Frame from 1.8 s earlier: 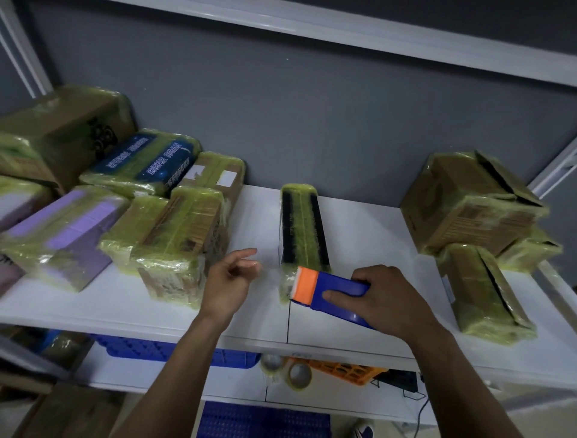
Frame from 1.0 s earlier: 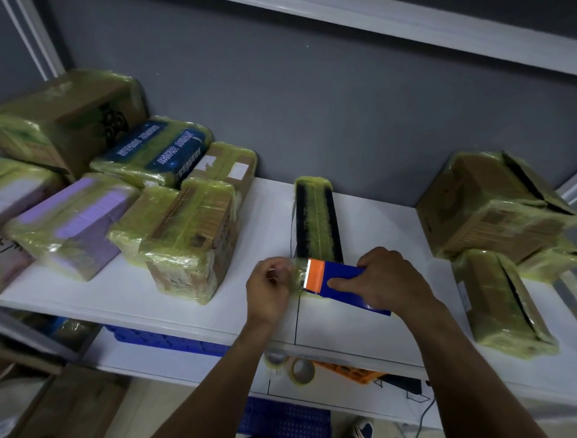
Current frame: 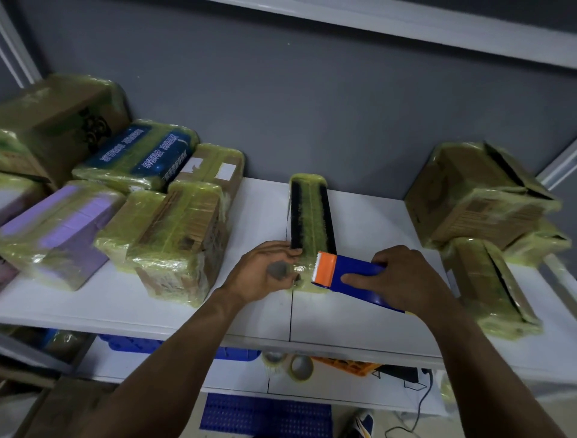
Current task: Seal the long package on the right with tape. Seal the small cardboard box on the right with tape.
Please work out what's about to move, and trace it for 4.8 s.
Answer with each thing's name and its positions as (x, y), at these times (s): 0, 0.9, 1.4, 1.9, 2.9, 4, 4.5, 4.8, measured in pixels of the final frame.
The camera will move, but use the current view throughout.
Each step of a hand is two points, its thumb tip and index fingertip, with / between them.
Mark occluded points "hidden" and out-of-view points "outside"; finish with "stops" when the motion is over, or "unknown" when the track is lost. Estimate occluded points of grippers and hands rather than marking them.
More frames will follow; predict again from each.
blue and orange tape dispenser: (352, 277) (365, 289) (358, 287) (370, 294) (335, 282) (352, 269) (358, 268) (389, 278)
long black taped package: (310, 228) (310, 229) (311, 230) (302, 227) (304, 224) (273, 210) (256, 191) (254, 202)
left hand: (294, 281)/(297, 257) (290, 266)/(296, 253) (303, 278)/(307, 257) (278, 266)/(301, 255) (307, 274)/(302, 254) (283, 252)/(272, 227) (268, 231)/(262, 208) (338, 269)/(341, 241)
right hand: (344, 276)/(370, 272) (355, 292)/(382, 290) (348, 286)/(376, 284) (362, 296)/(387, 299) (327, 280)/(354, 284) (350, 259)/(365, 285) (356, 256)/(368, 284) (394, 264)/(394, 293)

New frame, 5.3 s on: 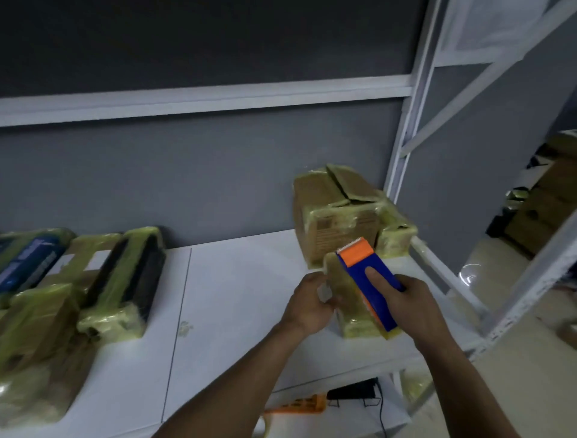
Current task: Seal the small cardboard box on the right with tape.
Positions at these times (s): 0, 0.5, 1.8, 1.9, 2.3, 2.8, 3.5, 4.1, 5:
blue and orange tape dispenser: (370, 280) (370, 288) (270, 304) (271, 305) (278, 308) (278, 311) (262, 309) (254, 327) (247, 324)
small flat cardboard box: (350, 300) (337, 304) (269, 344) (270, 346) (270, 346) (270, 346) (270, 346) (270, 346) (264, 353)
left hand: (341, 299)/(335, 278) (333, 339)/(330, 319) (237, 359)/(236, 335) (226, 340)/(233, 328) (236, 301)/(247, 311) (237, 309)/(244, 311) (178, 326)/(184, 325) (213, 352)/(208, 357) (221, 361)/(218, 329)
right hand: (369, 270)/(391, 303) (367, 279)/(387, 305) (258, 291)/(282, 305) (259, 291)/(282, 304) (271, 298)/(296, 316) (272, 304)/(290, 317) (246, 310)/(281, 306) (233, 335)/(265, 306) (237, 320)/(245, 307)

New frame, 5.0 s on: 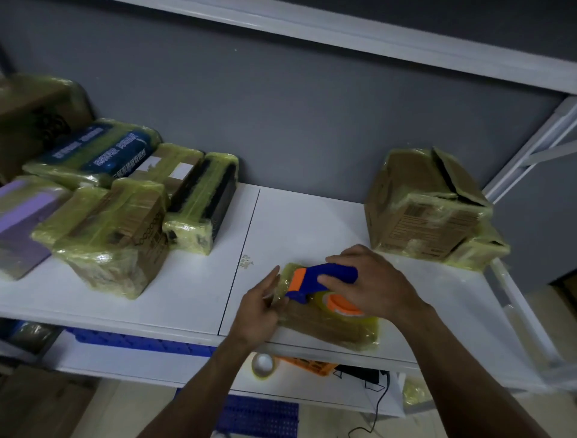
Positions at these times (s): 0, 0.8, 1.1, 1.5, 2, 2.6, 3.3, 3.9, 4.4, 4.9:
blue and orange tape dispenser: (326, 283) (329, 285) (342, 292) (312, 279) (317, 278) (331, 281) (330, 278) (347, 287) (353, 288) (386, 308)
small flat cardboard box: (323, 312) (318, 312) (318, 311) (290, 298) (292, 297) (292, 295) (291, 290) (295, 288) (295, 284) (302, 289)
left hand: (281, 304)/(287, 275) (292, 316)/(290, 277) (292, 318)/(286, 278) (267, 297)/(263, 257) (279, 313)/(274, 258) (278, 310)/(273, 257) (287, 312)/(285, 264) (287, 313)/(287, 263) (321, 332)/(310, 270) (322, 331)/(309, 273)
right hand: (322, 276)/(325, 266) (333, 288)/(333, 256) (342, 299)/(340, 268) (309, 281)/(310, 264) (311, 281)/(315, 261) (325, 285)/(328, 264) (326, 277)/(328, 254) (343, 289)/(347, 266) (353, 286)/(353, 261) (388, 310)/(383, 285)

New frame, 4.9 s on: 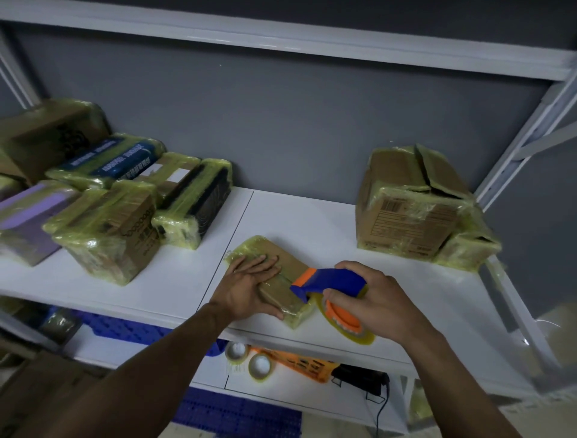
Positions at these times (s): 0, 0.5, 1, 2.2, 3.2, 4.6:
blue and orange tape dispenser: (331, 290) (337, 299) (355, 315) (368, 349) (330, 349) (369, 318)
small flat cardboard box: (272, 279) (270, 277) (276, 276) (275, 277) (279, 282) (296, 280)
left hand: (285, 318)/(282, 265) (304, 329)/(301, 271) (303, 324)/(300, 271) (296, 320)/(303, 281) (308, 321)/(307, 298) (308, 325)/(311, 303)
right hand: (329, 290)/(332, 269) (333, 299)/(331, 278) (353, 318)/(350, 293) (362, 360)/(355, 334) (321, 357)/(323, 348) (362, 333)/(369, 321)

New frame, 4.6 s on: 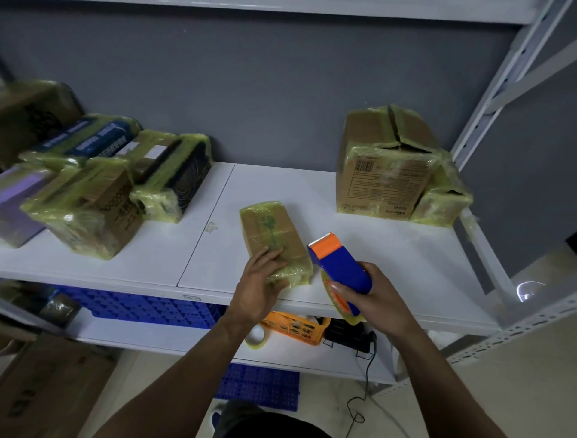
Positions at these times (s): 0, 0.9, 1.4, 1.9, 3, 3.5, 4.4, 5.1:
blue and orange tape dispenser: (340, 269) (329, 274) (325, 272) (320, 271) (302, 257) (303, 256) (307, 259) (325, 260)
small flat cardboard box: (275, 243) (284, 229) stops
left hand: (286, 283)/(288, 262) (289, 244)/(293, 245) (276, 244)/(291, 254) (273, 252)/(276, 255) (253, 262)/(255, 265) (258, 257)/(258, 249) (276, 268)/(273, 249) (279, 268)/(285, 252)
right hand: (333, 282)/(341, 272) (333, 284)/(339, 282) (329, 280)/(335, 280) (326, 280)/(333, 279) (291, 260)/(321, 251) (293, 261)/(321, 251) (299, 264)/(325, 258) (315, 265)/(345, 256)

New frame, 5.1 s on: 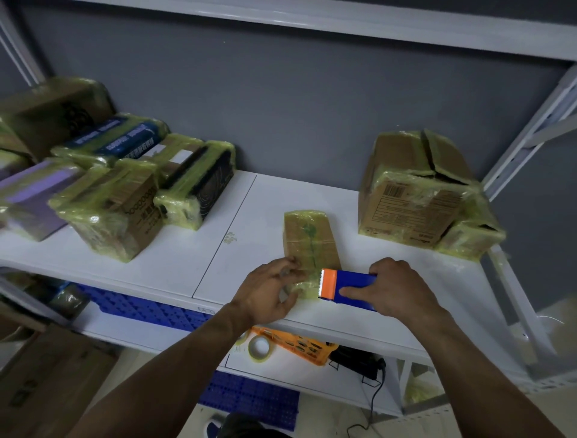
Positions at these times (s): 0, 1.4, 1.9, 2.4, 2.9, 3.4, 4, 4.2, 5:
blue and orange tape dispenser: (349, 288) (353, 298) (359, 301) (357, 302) (368, 310) (352, 302) (342, 297) (341, 300) (358, 277)
small flat cardboard box: (310, 250) (305, 254) (296, 252) (299, 254) (297, 253) (296, 255) (298, 253) (297, 256) (294, 260)
left hand: (300, 291)/(306, 274) (303, 290)/(317, 273) (267, 294)/(308, 268) (304, 290)/(312, 279) (297, 286)/(304, 279) (314, 303)/(299, 291) (319, 295)/(307, 280) (319, 301)/(308, 285) (310, 305)/(302, 287)
right hand: (339, 292)/(370, 286) (341, 302)/(371, 299) (348, 304)/(380, 304) (345, 304)/(377, 304) (358, 314)/(392, 318) (343, 306)/(373, 299) (334, 298)/(363, 297) (333, 299)/(361, 299) (352, 278)/(378, 285)

